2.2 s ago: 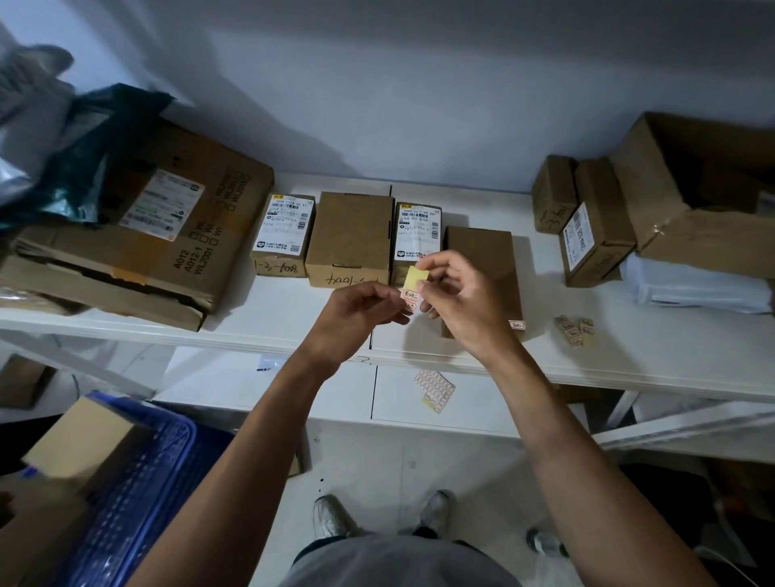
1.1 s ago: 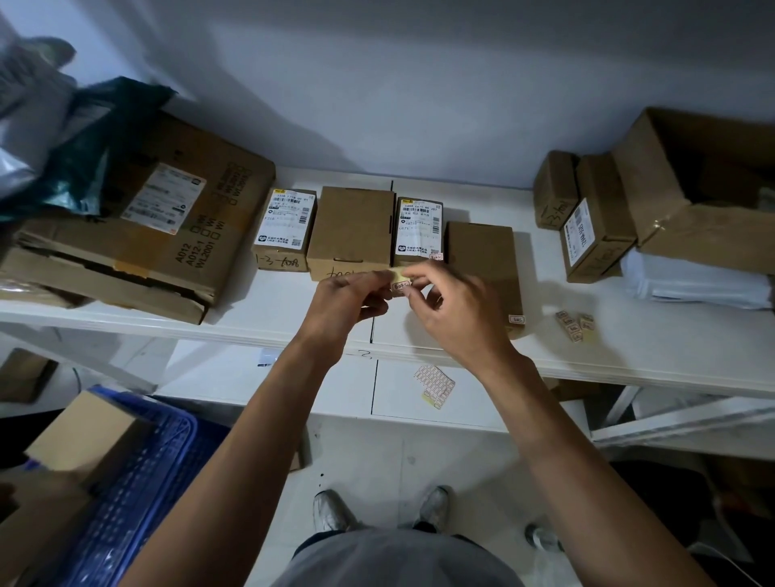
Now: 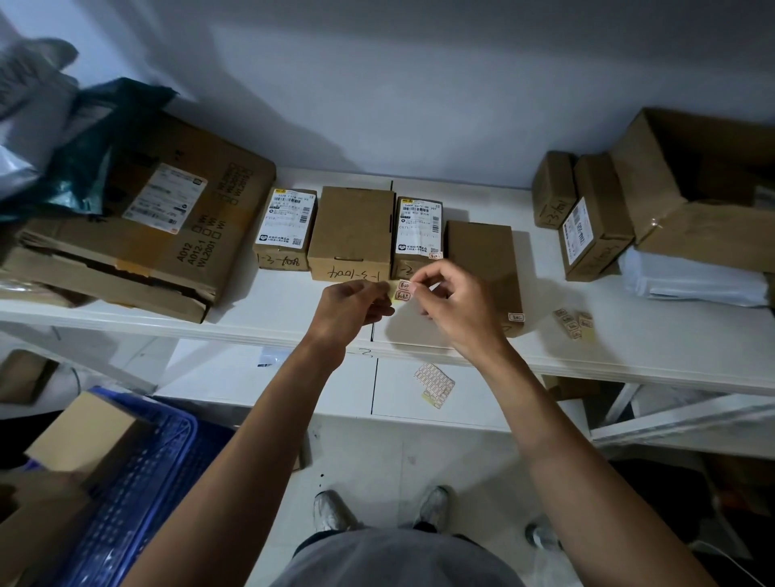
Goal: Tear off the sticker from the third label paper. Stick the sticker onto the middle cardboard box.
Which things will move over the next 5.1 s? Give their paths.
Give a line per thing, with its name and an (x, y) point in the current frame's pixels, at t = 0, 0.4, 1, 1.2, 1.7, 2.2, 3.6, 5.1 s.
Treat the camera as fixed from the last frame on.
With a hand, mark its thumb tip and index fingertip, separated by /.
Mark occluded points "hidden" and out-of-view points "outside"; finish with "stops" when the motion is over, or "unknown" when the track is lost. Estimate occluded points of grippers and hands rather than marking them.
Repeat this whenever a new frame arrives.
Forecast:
yellow label backing strip: (401, 290) (403, 277) (400, 296) (406, 303) (406, 313) stops
small red-and-white sticker: (404, 287) (407, 286) (411, 286) (412, 279) (407, 281) (413, 278) (372, 253) (391, 245)
small red-and-white sticker: (402, 295) hidden hidden hidden hidden (401, 324) stops
left hand: (386, 287)/(389, 299) (398, 291)/(406, 294) (401, 313)/(400, 310) (404, 323)/(400, 320) (404, 319)/(399, 314) (396, 274)/(404, 275) (359, 253)/(365, 256) (364, 258)/(379, 248)
right hand: (412, 287)/(412, 287) (414, 289)/(413, 287) (420, 286)/(420, 288) (424, 281)/(422, 282) (419, 280)/(413, 282) (425, 274)/(418, 278) (384, 254)/(381, 258) (400, 243)/(396, 247)

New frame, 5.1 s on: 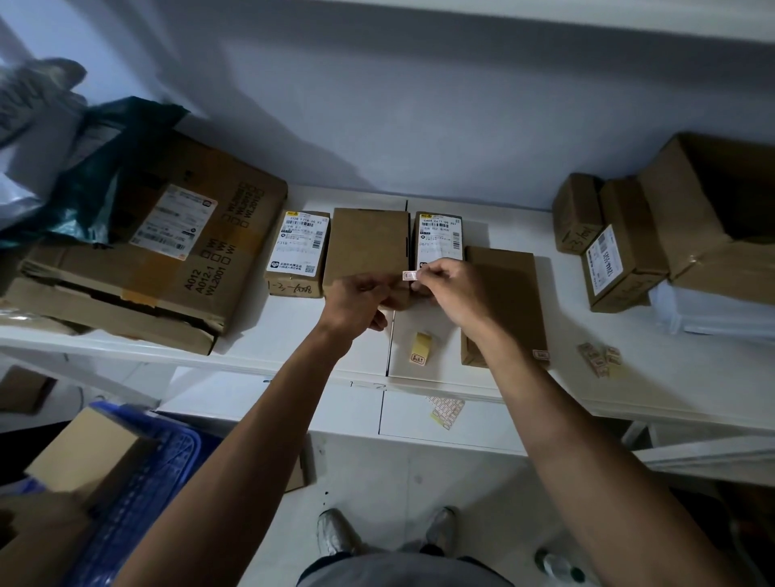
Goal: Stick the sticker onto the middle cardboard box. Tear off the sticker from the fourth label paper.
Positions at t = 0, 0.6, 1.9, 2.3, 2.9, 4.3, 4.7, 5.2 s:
yellow label backing strip: (420, 347) (420, 347) (420, 347) (420, 347) (420, 349) (419, 344) (413, 343) (423, 321)
small red-and-white sticker: (418, 358) (418, 358) (418, 358) (418, 358) hidden hidden hidden (428, 342)
left hand: (381, 291)/(397, 279) (380, 297)/(388, 282) (384, 304)/(396, 285) (388, 313)/(404, 299) (398, 357)/(409, 350) (403, 356)/(409, 353) (404, 357)/(407, 358) (417, 337)/(421, 346)
right hand: (418, 274)/(413, 276) (410, 282)/(407, 285) (399, 279)/(415, 298) (404, 282)/(416, 298) (420, 330)/(423, 341) (428, 355)/(424, 371) (428, 355)/(421, 367) (440, 335)/(435, 341)

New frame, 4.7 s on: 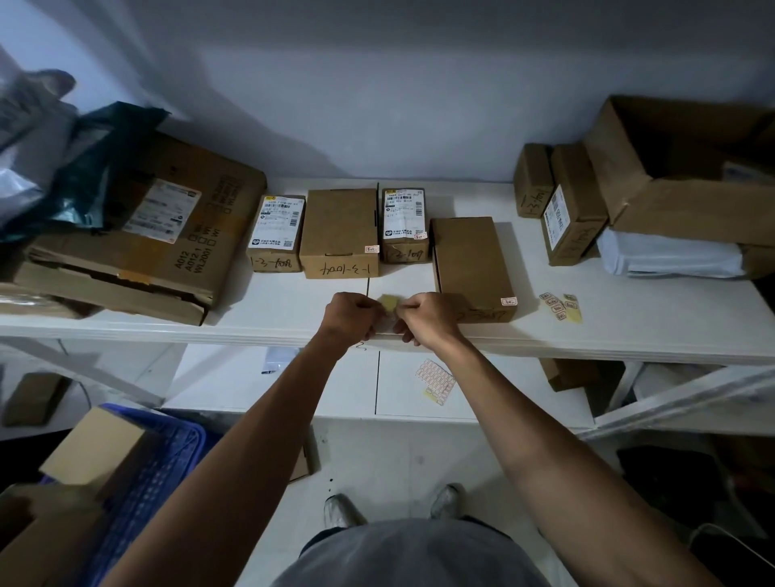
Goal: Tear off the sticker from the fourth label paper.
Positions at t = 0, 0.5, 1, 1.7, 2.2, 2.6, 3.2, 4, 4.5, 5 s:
yellow label backing strip: (387, 305) (391, 278) (395, 261) (393, 248) (389, 257) (390, 269) (409, 298) (413, 281) hidden hidden
small red-and-white sticker: hidden (394, 292) (397, 277) (395, 259) (388, 260) (392, 261) (389, 250) (408, 264) (407, 261) (384, 256)
left hand: (378, 315)/(381, 316) (383, 288)/(388, 297) (386, 264)/(392, 274) (384, 248)/(390, 266) (384, 244)/(393, 264) (382, 268)/(385, 282) (394, 307)/(400, 309) (400, 287)/(405, 292) (405, 269)/(401, 271) (372, 258)/(378, 265)
right hand: (399, 310)/(393, 321) (404, 285)/(399, 291) (407, 265)/(402, 271) (398, 258)/(394, 247) (393, 260)/(393, 257) (399, 263)/(399, 261) (394, 251)/(392, 249) (415, 265)/(408, 260) (416, 260)/(406, 256) (393, 253)/(391, 253)

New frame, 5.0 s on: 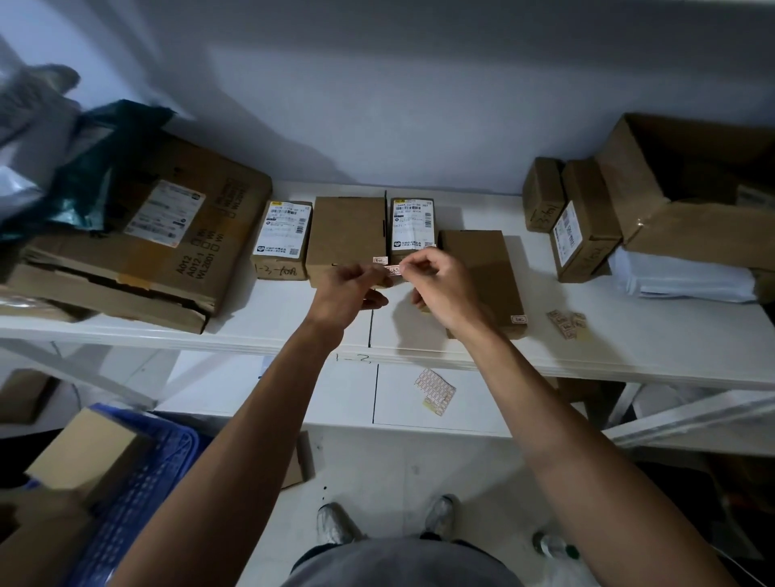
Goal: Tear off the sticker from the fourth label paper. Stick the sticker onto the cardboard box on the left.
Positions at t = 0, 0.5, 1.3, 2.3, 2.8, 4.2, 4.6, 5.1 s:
small red-and-white sticker: (394, 270) (345, 265) (289, 248) (289, 245) (292, 245) (300, 259) (298, 262) (298, 266)
left hand: (381, 271)/(386, 278) (326, 267)/(336, 271) (273, 251)/(284, 256) (274, 251)/(280, 255) (277, 247)/(285, 251) (279, 262)/(271, 249) (284, 265)/(284, 259) (286, 263)/(284, 256)
right hand: (403, 267)/(401, 266) (356, 262)/(352, 264) (302, 250)/(299, 255) (298, 246)/(298, 250) (297, 247)/(295, 252) (307, 259)/(303, 264) (304, 261)/(302, 269) (301, 264)/(308, 275)

